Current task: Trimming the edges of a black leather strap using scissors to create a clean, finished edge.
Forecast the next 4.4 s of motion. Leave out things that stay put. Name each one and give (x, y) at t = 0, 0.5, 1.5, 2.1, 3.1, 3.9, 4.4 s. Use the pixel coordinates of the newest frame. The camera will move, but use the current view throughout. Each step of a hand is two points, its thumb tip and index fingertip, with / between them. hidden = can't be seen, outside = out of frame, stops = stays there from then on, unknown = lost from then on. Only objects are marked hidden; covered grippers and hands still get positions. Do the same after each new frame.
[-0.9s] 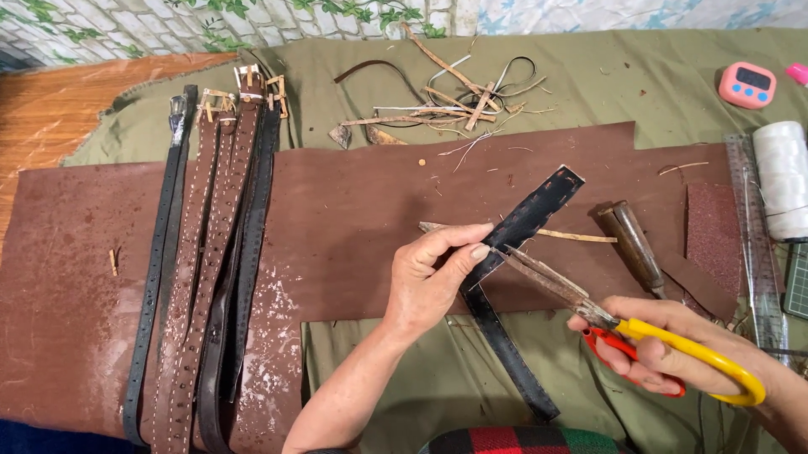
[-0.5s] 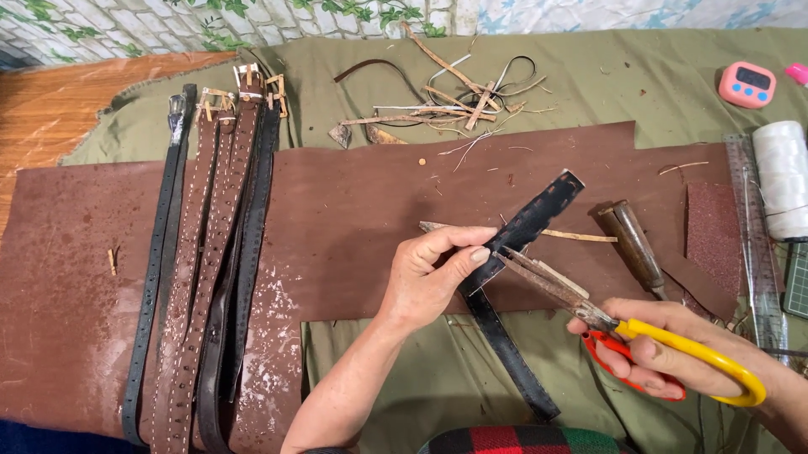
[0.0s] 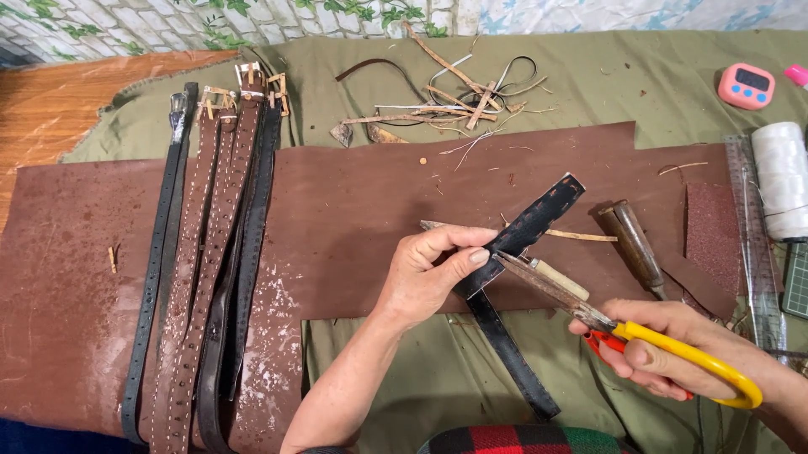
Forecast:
black leather strap: (476, 279) (476, 279) (475, 279) (470, 261) (512, 273) (469, 261) (477, 260)
scissors with yellow and red handles: (603, 323) (600, 321) (595, 322) (565, 308) (579, 206) (564, 298) (569, 311)
left hand: (484, 252)/(493, 238) (482, 253)/(492, 239) (484, 254)/(492, 238) (460, 228)/(460, 213) (520, 262)/(510, 229) (468, 235)/(466, 203) (478, 240)/(475, 206)
right hand: (621, 351)/(566, 331) (610, 347)/(567, 334) (614, 349)/(560, 334) (550, 350)/(559, 288) (542, 242)/(541, 205) (566, 325)/(540, 295) (578, 333)/(543, 314)

